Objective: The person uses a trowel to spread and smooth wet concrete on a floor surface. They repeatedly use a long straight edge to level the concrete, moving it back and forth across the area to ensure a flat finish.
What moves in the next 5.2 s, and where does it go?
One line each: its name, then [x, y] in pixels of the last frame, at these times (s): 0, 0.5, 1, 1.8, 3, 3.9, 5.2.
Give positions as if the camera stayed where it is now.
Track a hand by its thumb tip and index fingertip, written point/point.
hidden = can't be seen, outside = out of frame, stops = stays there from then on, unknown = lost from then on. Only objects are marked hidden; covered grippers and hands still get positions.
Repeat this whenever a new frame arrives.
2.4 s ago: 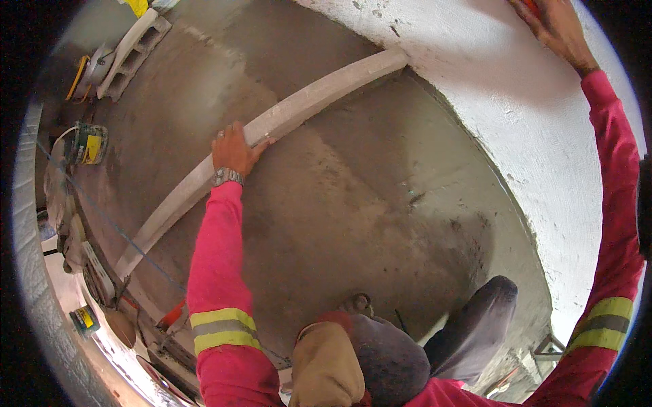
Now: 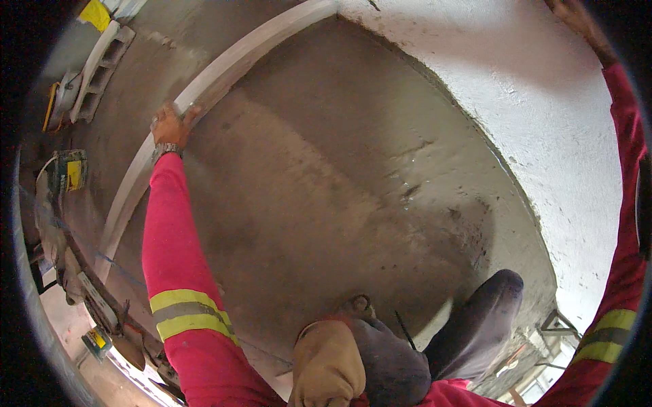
long aluminum straight edge: [194, 97] [193, 100] [192, 104] [198, 118] [237, 137] [276, 166] [341, 203]
orange-handled trowel: hidden hidden hidden [217, 82] [242, 111] [290, 139] [369, 182]
left hand: [196, 110]/[167, 104] [179, 143]/[152, 124] [162, 164]/[135, 146] [174, 178]/[143, 160] [201, 202]/[166, 180] [230, 221]/[196, 203] [288, 247]/[257, 227]

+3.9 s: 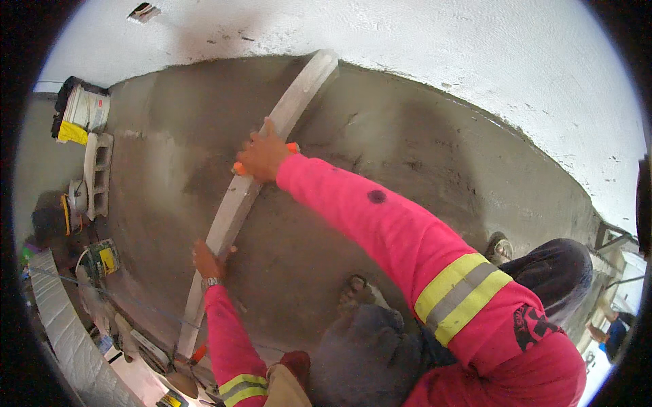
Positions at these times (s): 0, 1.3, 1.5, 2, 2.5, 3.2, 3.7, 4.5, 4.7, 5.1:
long aluminum straight edge: [241, 193] [299, 202] [304, 203] [331, 205] [362, 224] [336, 209] [288, 183] [283, 179] [284, 179] [297, 177]
orange-handled trowel: [235, 169] [306, 174] [313, 173] [346, 174] [403, 181] [419, 106] [529, 173] [459, 224] [450, 228] [440, 253]
left hand: [230, 250]/[199, 244] [278, 255]/[245, 246] [284, 255]/[250, 245] [305, 254]/[269, 240] [347, 252]/[316, 235] [279, 258]/[247, 245] [241, 259]/[207, 241] [236, 258]/[201, 240] [237, 260]/[202, 241] [241, 260]/[207, 241]
right hand: [256, 177]/[244, 160] [328, 181]/[319, 167] [336, 181]/[329, 167] [374, 188]/[359, 165] [428, 195]/[418, 174] [459, 170]/[460, 136] [529, 207]/[533, 192] [465, 253]/[471, 240] [454, 260]/[461, 246] [425, 289]/[433, 275]

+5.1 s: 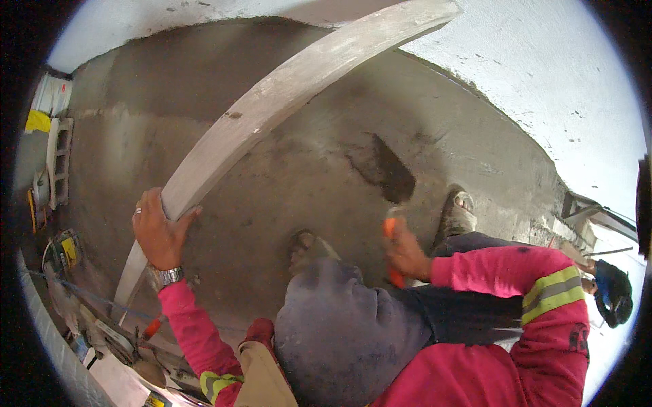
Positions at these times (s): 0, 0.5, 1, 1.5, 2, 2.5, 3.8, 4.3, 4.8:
orange-handled trowel: [394, 201] [410, 207] [434, 149] [454, 101] [441, 133] [474, 155] [362, 182] [315, 156] [360, 177]
right hand: [381, 240]/[389, 226] [409, 237]/[411, 237] [432, 184]/[439, 169] [454, 134]/[461, 121] [445, 168]/[449, 158] [457, 187]/[466, 181] [385, 209]/[384, 193] [347, 170]/[335, 160] [366, 209]/[372, 201]

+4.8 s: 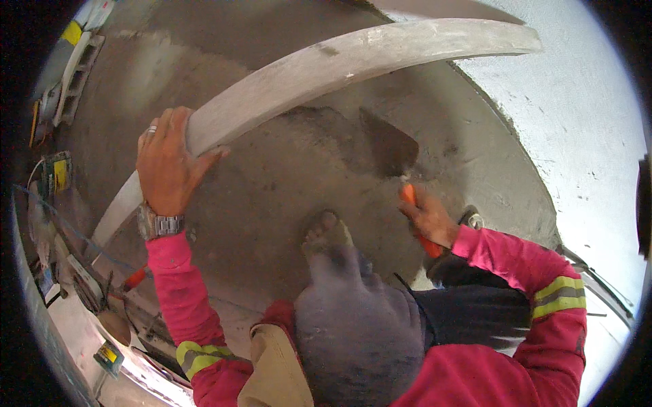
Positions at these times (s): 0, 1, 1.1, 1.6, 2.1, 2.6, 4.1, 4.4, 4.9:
long aluminum straight edge: [321, 69] [317, 70] [316, 70] [319, 69] [333, 127] [259, 98] [171, 105] [169, 105] [159, 90]
orange-handled trowel: [401, 171] [339, 153] [345, 156] [367, 160] [341, 166] [438, 167] [297, 112] [386, 119] [302, 61]
left hand: [214, 148]/[184, 111] [215, 146]/[186, 108] [214, 146]/[186, 109] [215, 147]/[187, 111] [226, 187]/[209, 151] [185, 166]/[162, 140] [135, 165]/[119, 142] [133, 165]/[116, 144] [124, 156]/[106, 137]
right hand: [400, 203]/[404, 198] [349, 160]/[354, 175] [356, 166]/[361, 181] [370, 165]/[377, 180] [323, 153]/[320, 141] [471, 199]/[469, 180] [312, 116]/[335, 127] [408, 131]/[414, 116] [313, 63]/[325, 53]

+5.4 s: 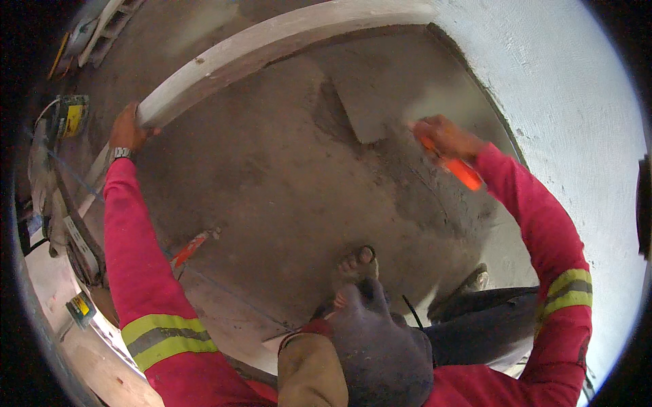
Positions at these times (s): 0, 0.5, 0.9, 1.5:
orange-handled trowel: [395, 122] [375, 142] [401, 160] [380, 112]
right hand: [404, 133]/[416, 149] [385, 150]/[404, 162] [414, 167]/[423, 161] [423, 118]/[404, 111]

